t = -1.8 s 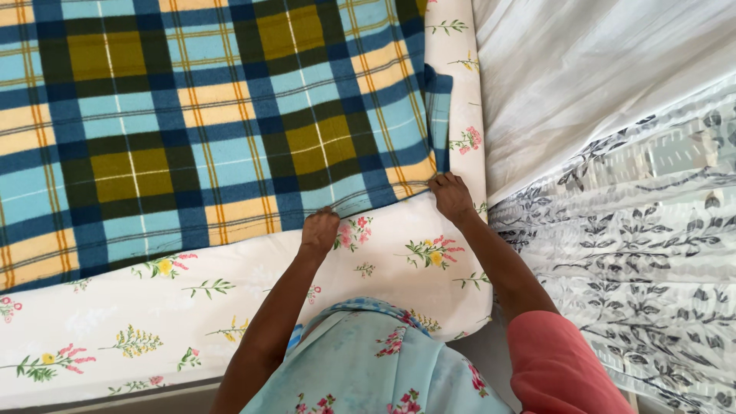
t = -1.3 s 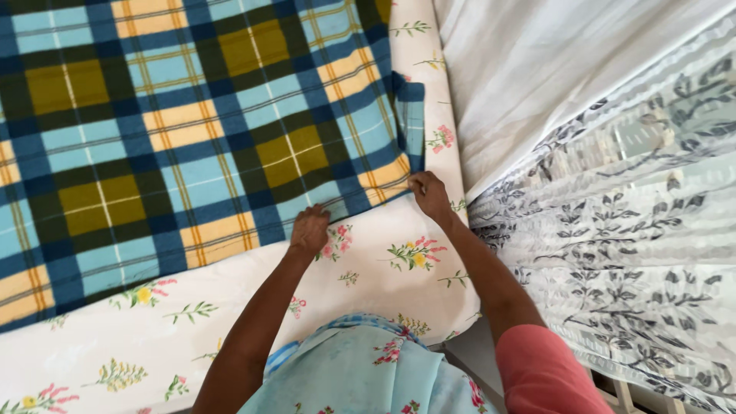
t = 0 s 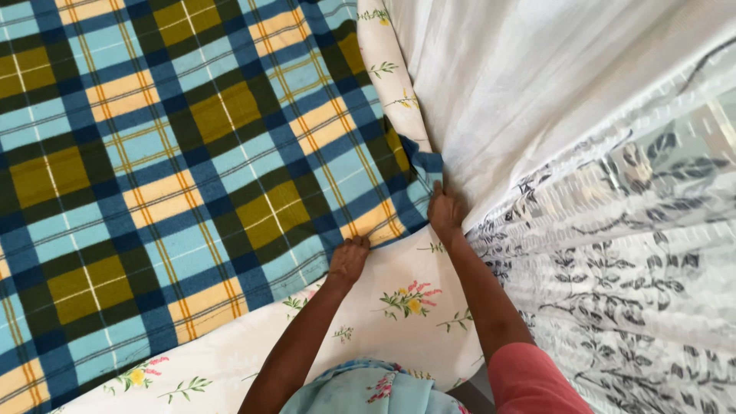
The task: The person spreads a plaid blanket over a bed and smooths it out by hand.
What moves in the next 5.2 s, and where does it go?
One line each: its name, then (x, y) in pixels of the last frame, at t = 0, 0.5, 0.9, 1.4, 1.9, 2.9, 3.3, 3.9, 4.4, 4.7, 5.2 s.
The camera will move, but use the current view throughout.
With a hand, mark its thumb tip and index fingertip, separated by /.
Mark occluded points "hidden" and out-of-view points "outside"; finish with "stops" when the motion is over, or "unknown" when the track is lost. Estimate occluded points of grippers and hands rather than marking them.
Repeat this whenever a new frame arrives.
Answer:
blue, green and yellow plaid blanket: (190, 178) (194, 183) (212, 192) (221, 184) (228, 188) (216, 189) (216, 173) (226, 179) (231, 176) (225, 181) (213, 181)
left hand: (361, 252)/(362, 245) (352, 262)/(356, 260) (362, 277)/(370, 272) (370, 278)/(378, 268) (370, 277)/(380, 270) (360, 282)/(364, 278) (357, 284)/(363, 280) (377, 274)/(376, 262) (423, 261)/(429, 250) (416, 249)/(416, 247) (415, 253)/(413, 250)
right hand: (435, 198)/(438, 182) (456, 231)/(460, 216) (479, 245)/(481, 228) (450, 223)/(458, 211) (470, 211)/(467, 200) (449, 182)/(455, 167) (434, 187)/(441, 176) (445, 180)/(444, 167) (438, 188)/(444, 172) (435, 183)/(439, 175) (421, 195)/(417, 175)

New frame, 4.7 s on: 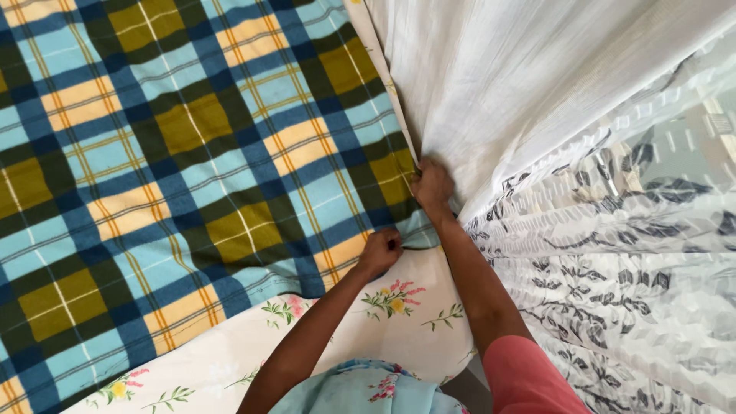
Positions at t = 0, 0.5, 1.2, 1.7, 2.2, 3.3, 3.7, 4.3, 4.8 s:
blue, green and yellow plaid blanket: (190, 190) (176, 190) (205, 192) (228, 213) (220, 213) (196, 262) (176, 251) (143, 251) (134, 260)
left hand: (398, 249)/(397, 246) (397, 252)/(394, 249) (405, 259)/(405, 253) (391, 276)/(400, 256) (397, 264)/(404, 252) (293, 329)/(296, 310) (237, 317)/(226, 295) (193, 336)/(201, 324) (176, 362)/(184, 351)
right hand: (416, 177)/(420, 168) (400, 191)/(395, 171) (432, 196)/(435, 188) (425, 237)/(414, 211) (431, 246)/(423, 239) (411, 284)/(398, 272) (387, 290)/(372, 270) (387, 280)/(376, 272) (383, 299)/(373, 290)

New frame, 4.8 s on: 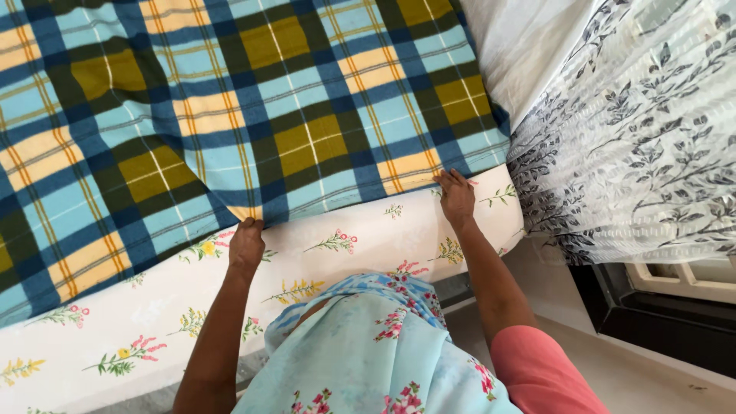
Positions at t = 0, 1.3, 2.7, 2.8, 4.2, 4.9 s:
blue, green and yellow plaid blanket: (230, 127) (255, 113) (287, 89) (285, 88) (308, 132) (293, 139)
left hand: (255, 235)/(262, 227) (283, 235)/(289, 226) (361, 239)/(345, 215) (362, 239)/(346, 215) (359, 243)/(342, 215) (362, 248)/(346, 215)
right hand: (446, 186)/(437, 178) (371, 212)/(367, 204) (483, 136)/(474, 141) (482, 135)/(473, 140) (484, 153)/(485, 154) (445, 175)/(460, 150)

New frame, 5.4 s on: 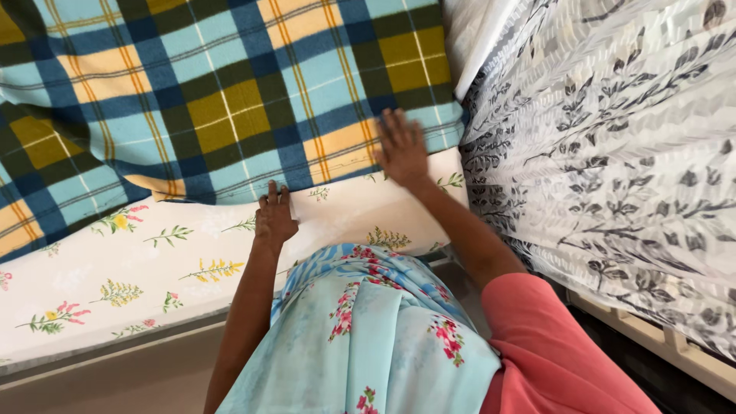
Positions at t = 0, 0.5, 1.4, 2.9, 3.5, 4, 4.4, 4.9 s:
blue, green and yellow plaid blanket: (213, 103) (202, 105) (134, 133) (70, 98) (95, 101) (80, 86) (123, 103) (186, 101)
left hand: (297, 224)/(283, 186) (297, 226)/(284, 186) (167, 204)/(155, 183) (92, 238)/(99, 227) (196, 218)/(202, 192) (200, 213)/(204, 209) (206, 218)/(210, 200) (258, 194)/(261, 188)
right hand: (371, 151)/(377, 119) (330, 163)/(320, 138) (264, 212)/(259, 180) (277, 191)/(269, 184) (258, 211)/(240, 187) (266, 191)/(258, 188) (307, 189)/(291, 171) (359, 161)/(346, 155)

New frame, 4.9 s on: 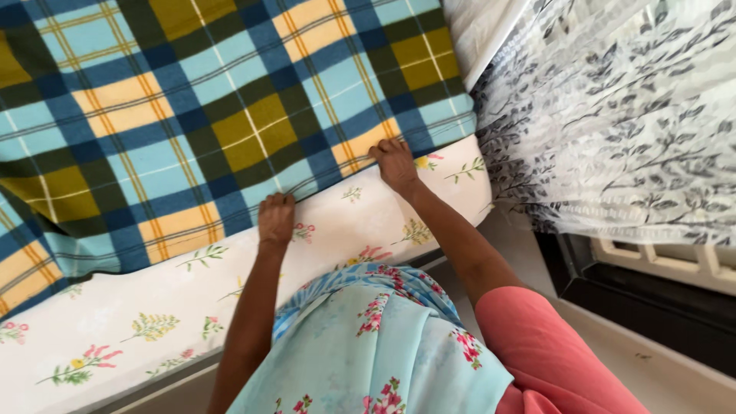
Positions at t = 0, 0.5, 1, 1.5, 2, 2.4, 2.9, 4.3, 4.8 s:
blue, green and yellow plaid blanket: (213, 121) (242, 106) (241, 80) (223, 66) (223, 128) (226, 137) (202, 145) (137, 145) (151, 153)
left hand: (286, 207)/(287, 200) (314, 193)/(320, 180) (336, 184)/(341, 174) (356, 178)/(358, 171) (381, 191)/(389, 176) (297, 202)/(284, 180) (250, 232)/(233, 208) (221, 256)/(209, 226) (217, 264)/(208, 236)
right hand: (384, 161)/(371, 156) (426, 149)/(416, 130) (471, 123)/(470, 107) (475, 135)/(466, 121) (393, 147)/(378, 131) (402, 142)/(395, 120) (301, 197)/(289, 178) (288, 162)/(283, 143) (218, 240)/(200, 215)

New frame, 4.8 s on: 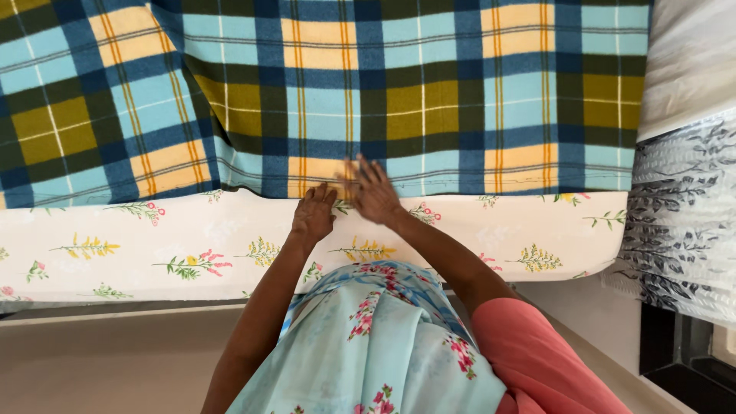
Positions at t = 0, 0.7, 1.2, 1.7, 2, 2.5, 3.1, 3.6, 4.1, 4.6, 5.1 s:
blue, green and yellow plaid blanket: (322, 98) (280, 107) (267, 70) (336, 67) (371, 58) (431, 49) (418, 12) outside outside outside outside
left hand: (333, 218)/(334, 190) (225, 195)/(224, 173) (278, 155)/(280, 127) (329, 143)/(313, 113) (389, 137)/(379, 106) (419, 138)/(403, 109) (418, 139)/(405, 111) (440, 100)/(431, 69) (464, 34)/(446, 7) stops
right hand: (347, 197)/(340, 169) (301, 179)/(290, 150) (298, 126)/(294, 96) (501, 127)/(526, 108) (431, 136)/(450, 112) (573, 159)/(606, 151) (596, 103)/(631, 90) (513, 51)/(530, 24) (595, 7)/outside outside outside

